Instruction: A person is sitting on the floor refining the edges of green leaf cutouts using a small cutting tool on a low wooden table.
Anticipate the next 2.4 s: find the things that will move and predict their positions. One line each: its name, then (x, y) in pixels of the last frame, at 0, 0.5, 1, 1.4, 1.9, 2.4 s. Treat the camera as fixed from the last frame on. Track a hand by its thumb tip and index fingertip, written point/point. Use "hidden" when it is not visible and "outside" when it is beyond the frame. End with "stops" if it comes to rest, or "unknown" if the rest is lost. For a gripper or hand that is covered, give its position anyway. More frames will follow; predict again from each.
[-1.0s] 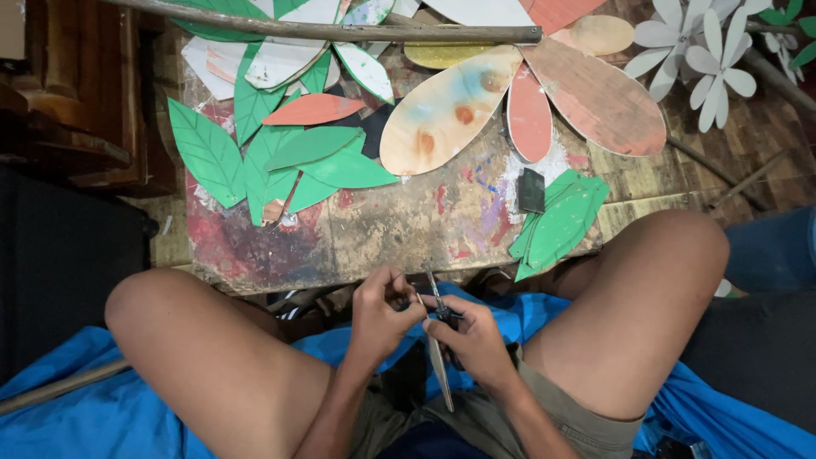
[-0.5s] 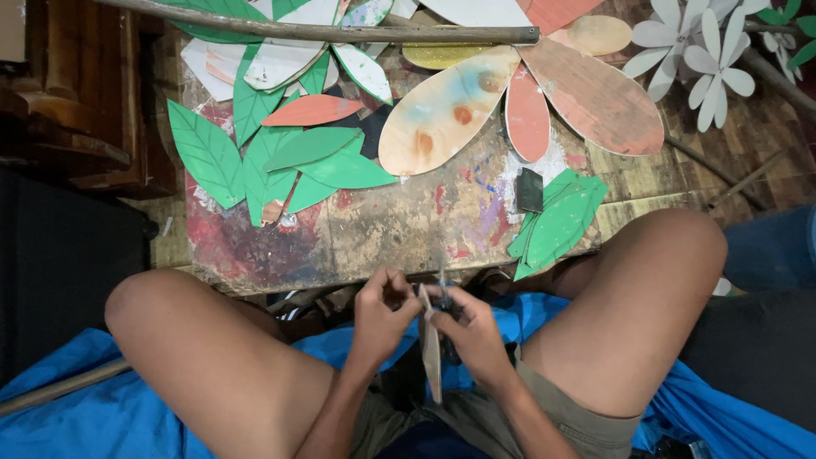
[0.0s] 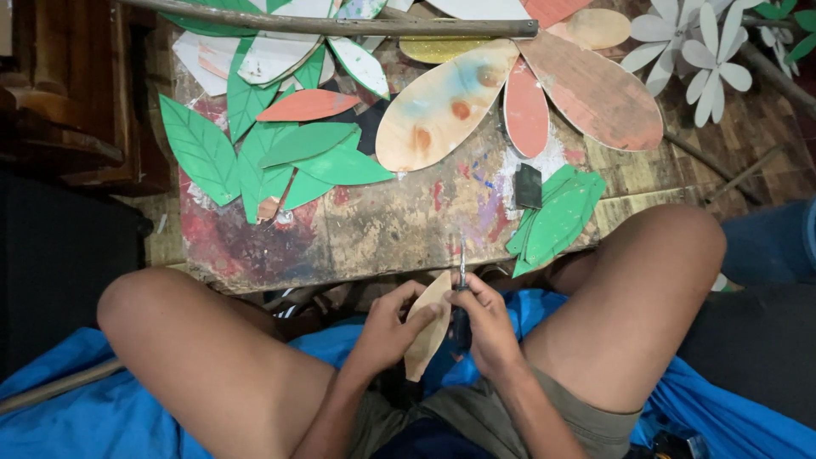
tan leaf-shaped cutout: (428, 324) (408, 293) (403, 283) (404, 280) stops
small dark-handled cutting tool: (462, 296) (448, 293) (428, 298) (429, 301) (421, 287) (422, 285)
left hand: (433, 313)/(433, 308) (408, 310)/(412, 276) (402, 302)/(403, 276) (404, 301)/(403, 275) stops
right hand: (454, 296)/(446, 285) (447, 308)/(440, 290) (432, 319)/(425, 284) (433, 322)/(421, 288) (432, 320)/(418, 281) (433, 318)/(415, 280)

